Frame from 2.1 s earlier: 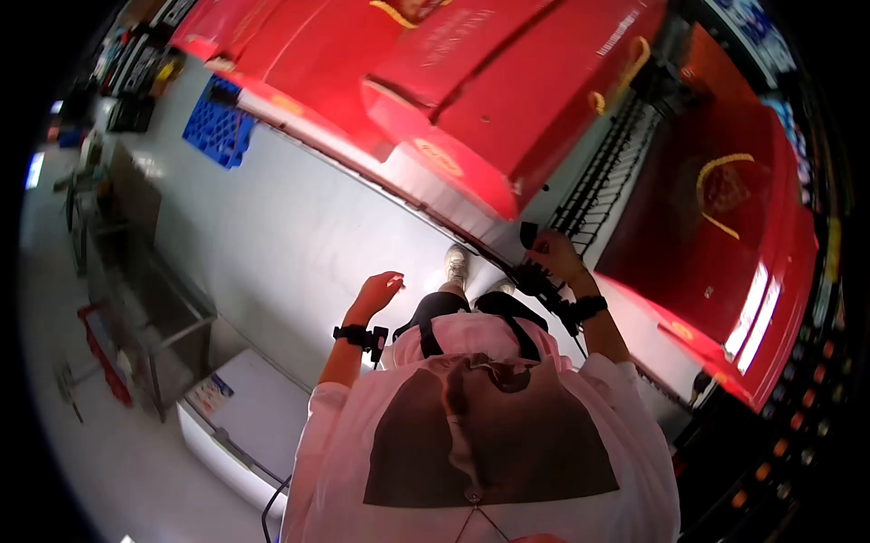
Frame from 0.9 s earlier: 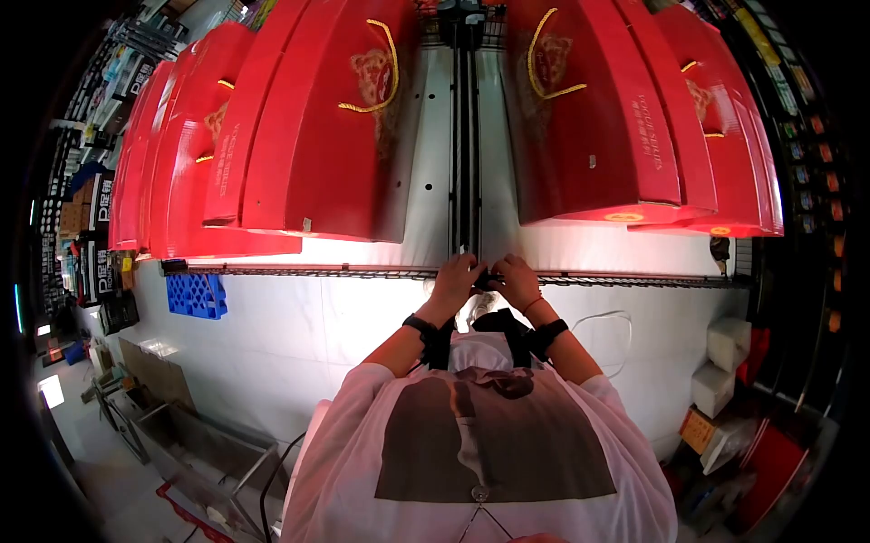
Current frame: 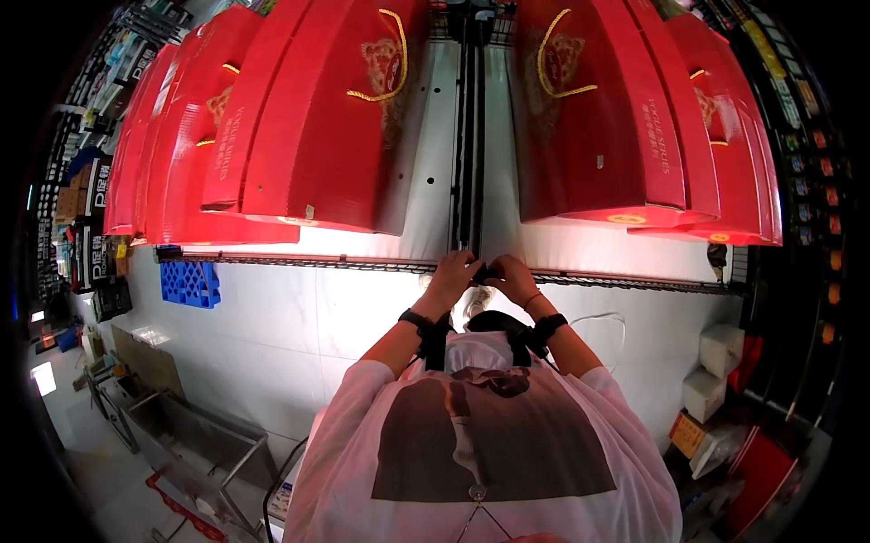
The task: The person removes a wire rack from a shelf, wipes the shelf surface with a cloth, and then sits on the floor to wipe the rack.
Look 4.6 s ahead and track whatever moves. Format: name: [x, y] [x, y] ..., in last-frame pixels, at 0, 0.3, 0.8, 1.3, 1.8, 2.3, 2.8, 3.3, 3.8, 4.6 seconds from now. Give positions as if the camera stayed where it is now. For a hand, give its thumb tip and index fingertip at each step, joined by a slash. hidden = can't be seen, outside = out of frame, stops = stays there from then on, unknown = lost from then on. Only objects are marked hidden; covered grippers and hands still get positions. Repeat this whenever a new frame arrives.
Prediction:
small black plastic corner cap: [483, 274] [483, 273] [485, 274] [485, 273] [484, 273] [480, 270] [479, 270] [481, 269] [489, 271] [463, 262]
right hand: [492, 280]/[498, 266] [492, 281]/[499, 266] [495, 279]/[501, 266] [492, 279]/[502, 268] [490, 279]/[501, 266] [487, 283]/[497, 264] [491, 275]/[498, 259] [490, 276]/[496, 258] [492, 270]/[503, 258] [589, 316]/[589, 306]

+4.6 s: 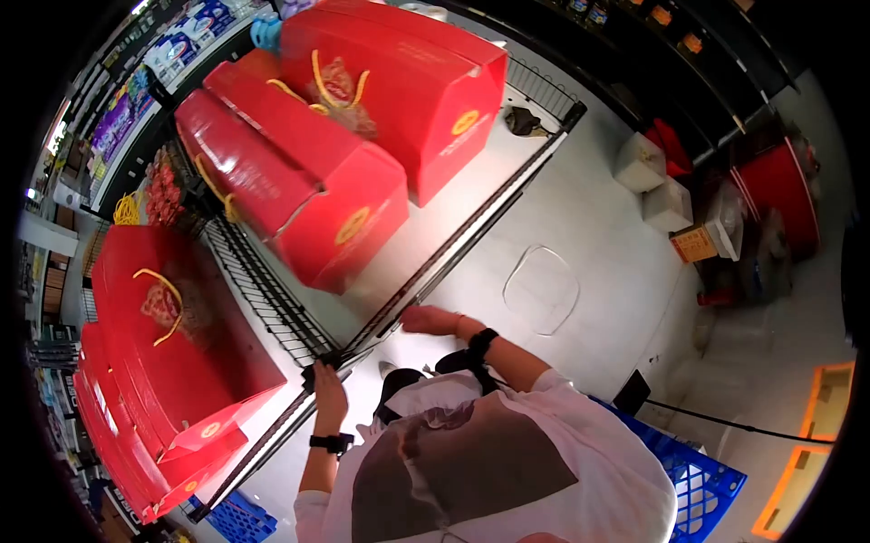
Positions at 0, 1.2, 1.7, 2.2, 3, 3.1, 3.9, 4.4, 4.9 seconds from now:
small black plastic corner cap: [310, 376] [502, 95] [486, 106] [493, 114] [586, 84] [588, 91] [581, 103] [581, 104] [532, 112]
left hand: [334, 384]/[325, 364] [519, 98]/[516, 89] [493, 116]/[490, 106] [509, 117]/[499, 111] [587, 86]/[581, 77] [591, 91]/[586, 81] [593, 107]/[585, 104] [602, 116]/[585, 105] [552, 111]/[540, 104]
right hand: [417, 320]/[415, 312] [630, 265]/[625, 270] [639, 208]/[639, 210] [655, 141]/[654, 141] [598, 86]/[590, 83] [590, 91]/[584, 88] [583, 101]/[578, 97] [582, 100]/[577, 94] [571, 78]/[568, 81]

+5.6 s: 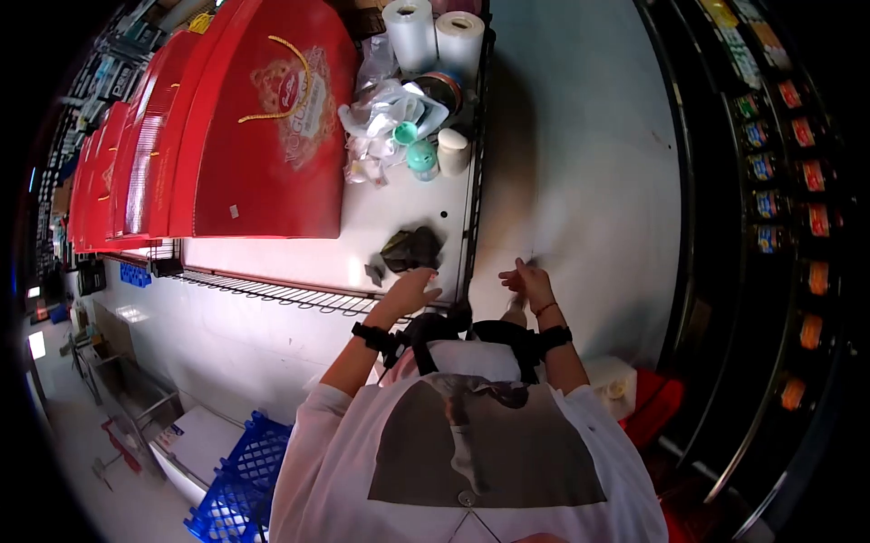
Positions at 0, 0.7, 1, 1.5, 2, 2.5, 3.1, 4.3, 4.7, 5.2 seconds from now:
left hand: [443, 289]/[439, 272] [492, 270]/[470, 274] [535, 171]/[521, 170] [510, 60]/[491, 46] [501, 66]/[487, 71] [496, 69]/[485, 76] [494, 90]/[484, 89] [463, 243]/[466, 241] [460, 255]/[466, 244] [455, 254]/[461, 243]
right hand: [521, 255]/[512, 270] [630, 217]/[627, 219] [611, 155]/[610, 161] [521, 37]/[521, 34] [473, 40]/[476, 30] [476, 40]/[475, 34] [481, 7]/[475, 2] [487, 106]/[481, 101] [492, 93]/[492, 89] [494, 97]/[495, 89]

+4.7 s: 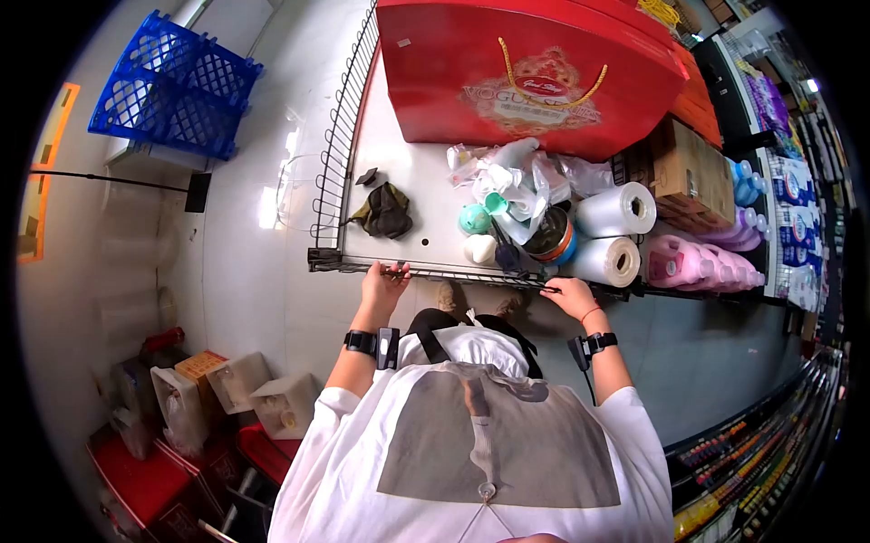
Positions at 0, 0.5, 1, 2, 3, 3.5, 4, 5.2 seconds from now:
black wire rack: [466, 274] [470, 273] [466, 282] [435, 334] [285, 375] [284, 383] [303, 376] [305, 363]
dark olive cloth: [385, 210] [385, 210] [385, 210] [385, 210] [385, 210] [385, 210] [380, 210] [590, 294]
left hand: [379, 257]/[388, 263] [381, 253]/[391, 258] [372, 260]/[382, 267] [348, 346]/[355, 361] [255, 381]/[263, 378] [254, 389]/[262, 393] [271, 384]/[281, 389] [295, 368]/[302, 377]
right hand: [546, 290]/[552, 289] [543, 291]/[554, 293] [550, 297]/[562, 295] [518, 352]/[526, 346] [530, 263]/[521, 260] [393, 241]/[403, 226] [376, 225]/[384, 221] [582, 288]/[586, 290]

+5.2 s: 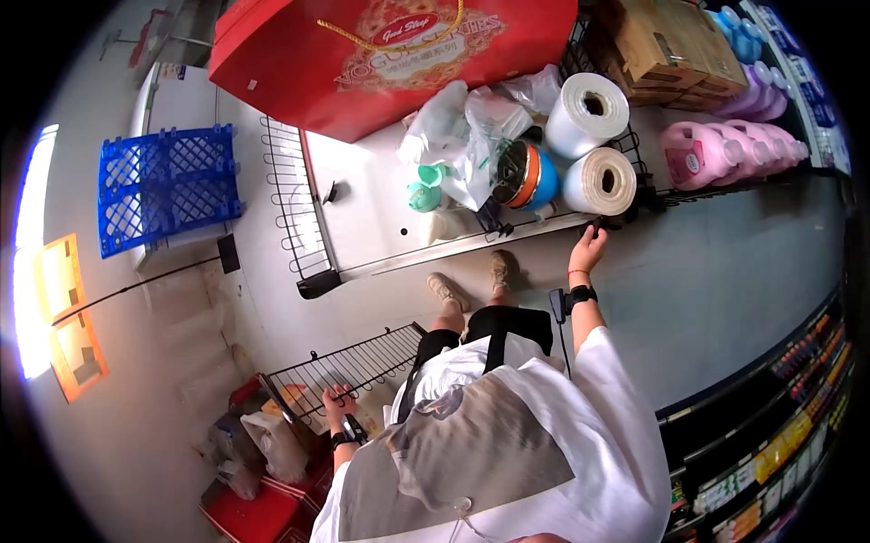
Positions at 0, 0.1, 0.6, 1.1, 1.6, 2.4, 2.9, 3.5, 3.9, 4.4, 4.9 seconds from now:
black wire rack: [353, 369] [351, 370] [356, 384] [353, 379] [352, 355] [356, 360] [342, 375] [337, 370] [336, 363] [337, 381] [333, 387]
dark olive cloth: [602, 224] [599, 223] [557, 231] [591, 219] [545, 230] [437, 256] [362, 269] [393, 277] [400, 282] [433, 279] [538, 313]
left hand: [326, 383]/[333, 390] [326, 383]/[332, 391] [324, 401]/[328, 392] [321, 392]/[327, 398] [335, 371]/[342, 378] [349, 376]/[358, 375] [333, 394]/[342, 390] [337, 382]/[343, 384] [335, 377]/[344, 377] [338, 397]/[337, 389] [332, 398]/[345, 399]
right hand: [589, 220]/[597, 221] [583, 221]/[592, 218] [523, 250]/[529, 242] [580, 228]/[584, 221] [526, 248]/[528, 242] [421, 273]/[421, 267] [352, 286]/[349, 279] [397, 292]/[397, 282] [393, 273]/[394, 265] [470, 276]/[474, 267] [533, 304]/[537, 300]

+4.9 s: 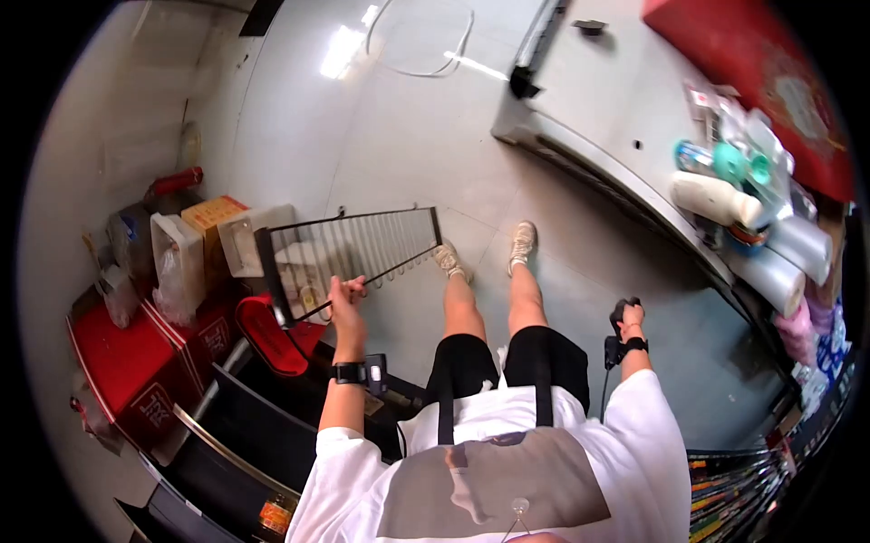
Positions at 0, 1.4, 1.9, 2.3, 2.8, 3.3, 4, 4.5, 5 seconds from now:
black wire rack: [356, 254] [286, 138] outside outside hidden hidden outside [514, 9] [512, 21]
dark olive cloth: [624, 312] [600, 259] [603, 214] [527, 243] [520, 97] [541, 24] [441, 106] [484, 106] [496, 102]
left hand: [345, 273]/[367, 284] [259, 112]/[273, 130] outside unknown
right hand: [631, 303]/[632, 301] [636, 258]/[634, 258] [614, 258]/[607, 260] [544, 236]/[537, 241] [530, 111]/[529, 117] [541, 43]/[545, 52] [461, 127]/[460, 127] [498, 117]/[497, 119] [515, 116]/[514, 114]

